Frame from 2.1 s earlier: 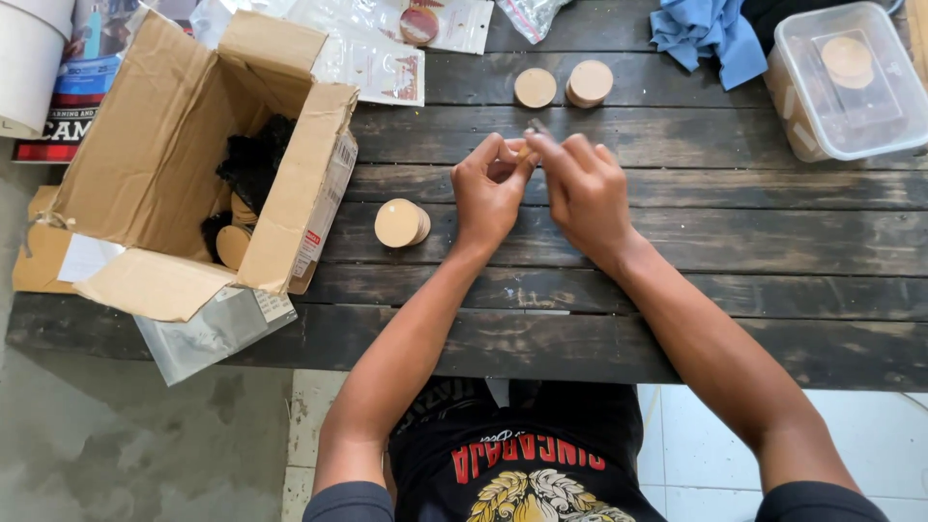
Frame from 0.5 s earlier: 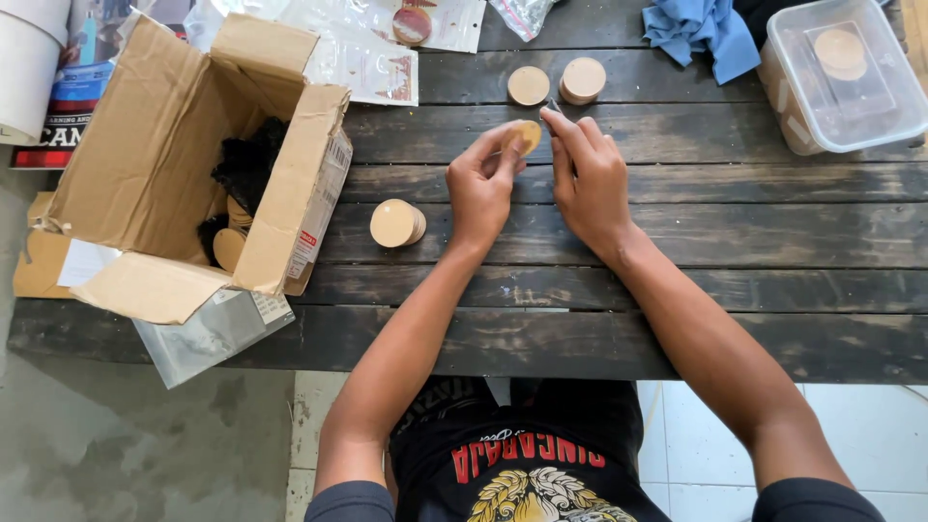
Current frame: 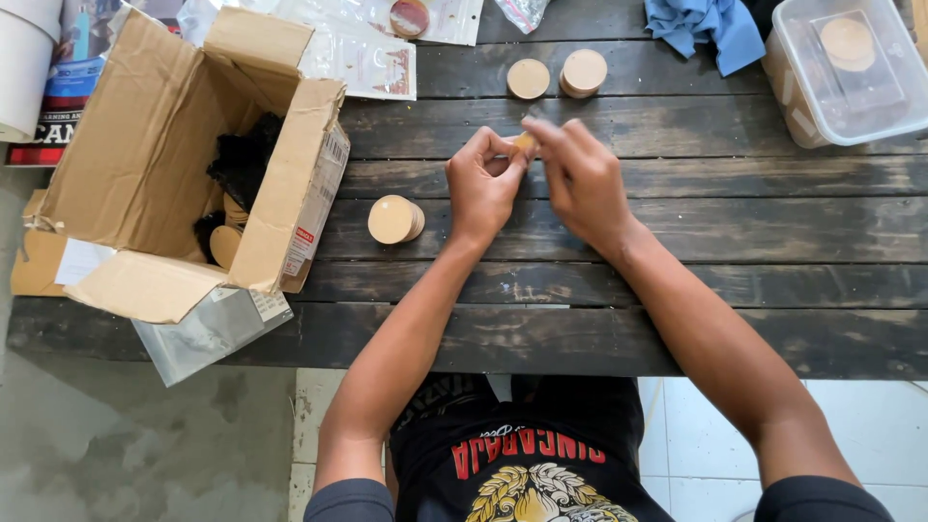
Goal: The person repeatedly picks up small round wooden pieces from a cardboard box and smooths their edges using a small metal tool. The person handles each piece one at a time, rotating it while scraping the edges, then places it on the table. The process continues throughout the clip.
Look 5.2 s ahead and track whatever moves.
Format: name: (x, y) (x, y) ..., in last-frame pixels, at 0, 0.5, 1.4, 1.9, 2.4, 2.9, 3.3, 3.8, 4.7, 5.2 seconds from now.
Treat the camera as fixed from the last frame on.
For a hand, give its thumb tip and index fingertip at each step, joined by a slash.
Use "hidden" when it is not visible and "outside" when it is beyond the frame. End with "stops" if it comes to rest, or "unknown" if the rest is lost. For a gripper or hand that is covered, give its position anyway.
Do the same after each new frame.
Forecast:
small metal scraping blade: (534, 115) (544, 106) (557, 104) (546, 105) (547, 102) (550, 103) (545, 106) (534, 111) (555, 101) (541, 106)
left hand: (529, 150)/(516, 154) (530, 155)/(521, 155) (525, 143)/(506, 127) (528, 143)/(522, 140) (525, 146)/(517, 145) (526, 148)/(518, 145) (518, 142)/(506, 116) (525, 146)/(521, 138) (525, 145)/(517, 139) (527, 143)/(511, 143)
right hand: (541, 148)/(519, 123) (549, 134)/(530, 111) (559, 132)/(543, 111) (550, 136)/(534, 111) (549, 133)/(534, 108) (552, 134)/(537, 108) (546, 138)/(530, 115) (540, 143)/(520, 117) (555, 131)/(540, 103) (542, 140)/(527, 112)

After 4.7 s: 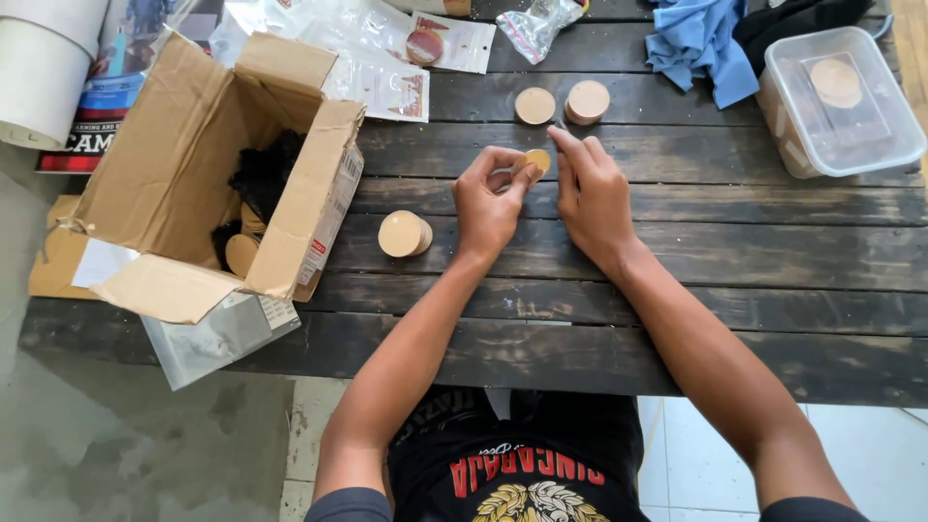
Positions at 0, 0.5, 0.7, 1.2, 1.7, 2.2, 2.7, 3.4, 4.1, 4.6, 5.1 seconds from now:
small metal scraping blade: (561, 126) (548, 131) (551, 132) (549, 131) (544, 135) (552, 133) (544, 135) (558, 128) (555, 124) (553, 128) (566, 120)
left hand: (531, 166)/(524, 161) (534, 164)/(519, 165) (535, 165)/(517, 169) (534, 169)/(514, 175) (534, 167)/(514, 174) (531, 163)/(525, 151) (533, 160)/(519, 162) (537, 168)/(515, 174) (533, 160)/(518, 160) (537, 162)/(514, 178) (538, 163)/(517, 177)
right hand: (561, 154)/(547, 128) (548, 162)/(535, 136) (553, 160)/(540, 138) (555, 161)/(538, 139) (546, 167)/(531, 144) (554, 161)/(541, 140) (549, 164)/(531, 142) (557, 153)/(544, 130) (556, 155)/(541, 130) (555, 159)/(538, 131) (568, 151)/(552, 120)

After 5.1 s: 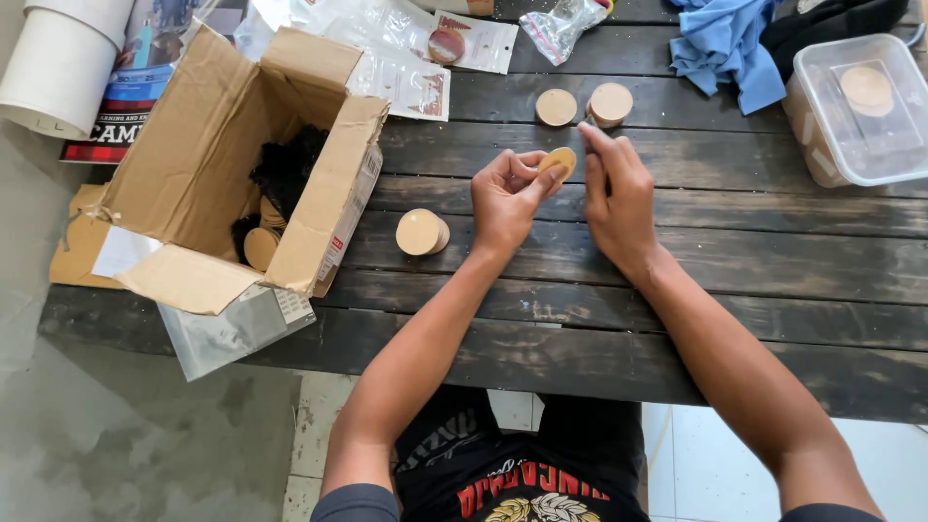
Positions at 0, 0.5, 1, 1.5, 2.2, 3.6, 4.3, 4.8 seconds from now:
small metal scraping blade: (592, 122) (581, 131) (590, 125) (568, 139) (573, 137) (584, 132) (592, 125) (581, 136)
left hand: (559, 166)/(538, 179) (549, 160)/(527, 121) (557, 166)/(550, 162) (555, 171)/(551, 167) (544, 160)/(544, 139) (550, 163)/(541, 130) (560, 167)/(541, 173) (554, 166)/(535, 171)
right hand: (593, 153)/(578, 122) (585, 159)/(568, 132) (592, 154)/(577, 126) (573, 167)/(557, 143) (576, 169)/(560, 143) (586, 160)/(571, 133) (596, 154)/(581, 124) (582, 163)/(569, 138)

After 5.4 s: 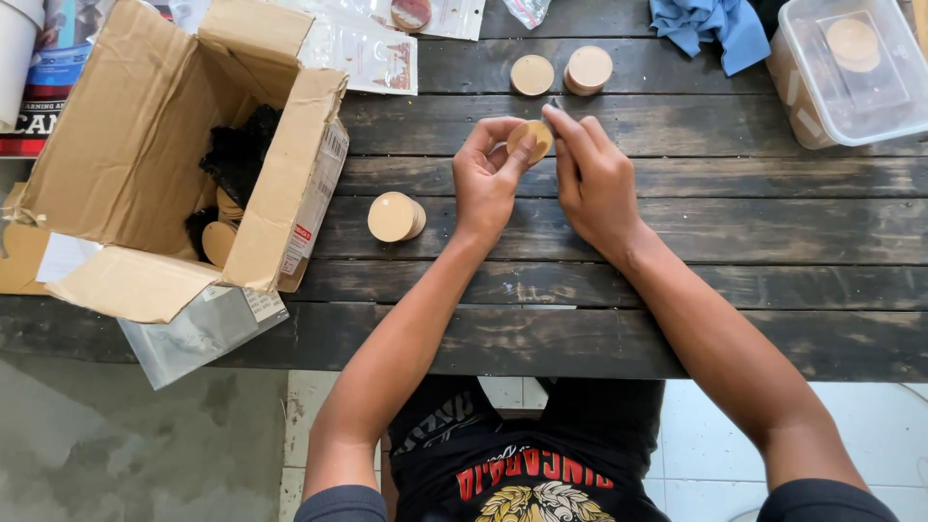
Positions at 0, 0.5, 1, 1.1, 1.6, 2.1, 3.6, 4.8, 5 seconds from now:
round wooden disc: (531, 141) (533, 135) (549, 136) (551, 138) (533, 133) (524, 101) hidden (531, 69) (531, 69)
small metal scraping blade: (552, 103) (555, 100) (571, 89) (573, 89) (609, 75) (641, 60) (625, 67) (617, 66) (615, 68)
left hand: (532, 136)/(524, 124) (535, 137)/(516, 133) (551, 148)/(530, 143) (550, 147)/(530, 142) (535, 137)/(515, 127) (543, 120)/(506, 82) (551, 78)/(548, 58) (410, 221)/(376, 181) (411, 228)/(369, 184)
right hand: (558, 141)/(542, 109) (560, 135)/(543, 102) (575, 124)/(558, 90) (577, 123)/(559, 92) (610, 109)/(602, 76) (640, 95)/(632, 63) (625, 97)/(617, 69) (621, 94)/(610, 66) (621, 99)/(610, 72)

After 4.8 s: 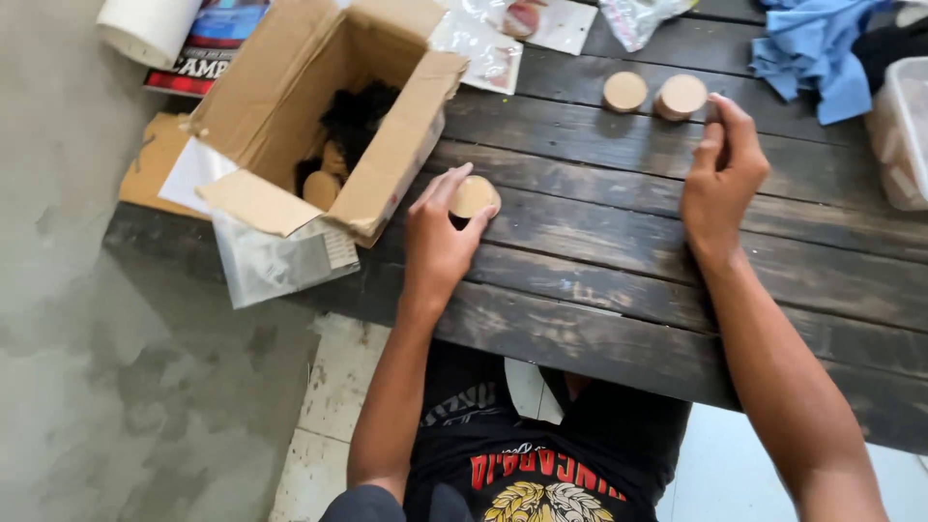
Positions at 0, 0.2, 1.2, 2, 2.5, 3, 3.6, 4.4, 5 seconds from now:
round wooden disc: (473, 196) (472, 202) (568, 217) (633, 162) (624, 153) (625, 163) (614, 165) stops
small metal scraping blade: (719, 99) (717, 100) (722, 103) (703, 107) (694, 108) (663, 123) (641, 133) (662, 120) (652, 131)
left hand: (492, 209)/(471, 166) (491, 214)/(463, 167) (575, 213)/(588, 209) (627, 167)/(628, 157) (615, 157)/(616, 152) (631, 172)/(613, 167) (623, 177)/(604, 180) stops
right hand: (718, 125)/(712, 98) (717, 130)/(711, 103) (719, 132)/(714, 104) (701, 139)/(695, 111) (695, 139)/(685, 111) (658, 159)/(652, 126) (639, 167)/(630, 141) (659, 151)/(649, 124) (647, 156)/(636, 133)

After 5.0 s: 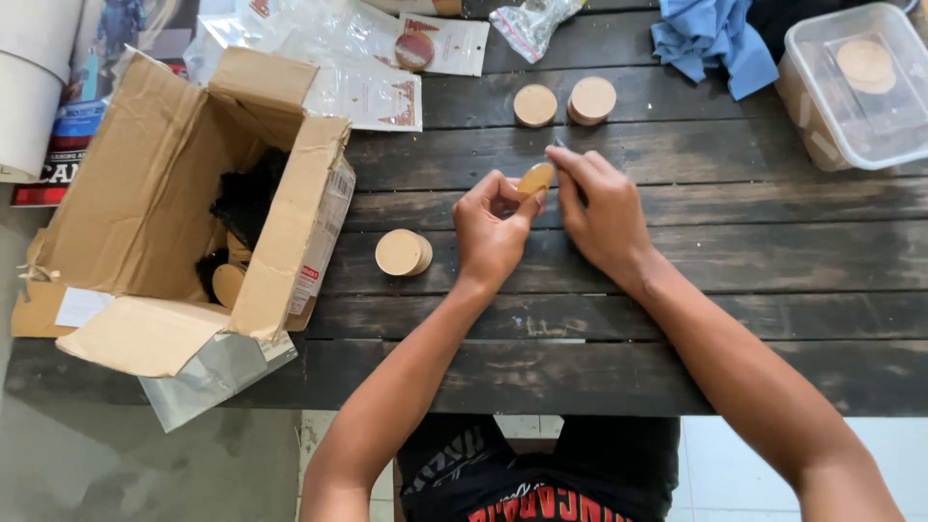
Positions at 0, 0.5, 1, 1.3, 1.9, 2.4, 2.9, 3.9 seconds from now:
small metal scraping blade: (560, 145) (555, 147) (539, 153) (565, 138) (560, 147) (567, 142) (572, 134) (560, 142)
left hand: (543, 192)/(526, 201) (543, 192)/(527, 198) (542, 197)/(525, 201) (543, 188)/(526, 194) (542, 188)/(522, 197) (540, 192)/(523, 198) (531, 173)/(526, 166) (541, 183)/(528, 194)
right hand: (561, 171)/(544, 150) (564, 180)/(546, 154) (548, 186)/(529, 162) (568, 170)/(551, 142) (562, 172)/(547, 150) (570, 168)/(553, 144) (577, 165)/(561, 136) (564, 167)/(551, 148)

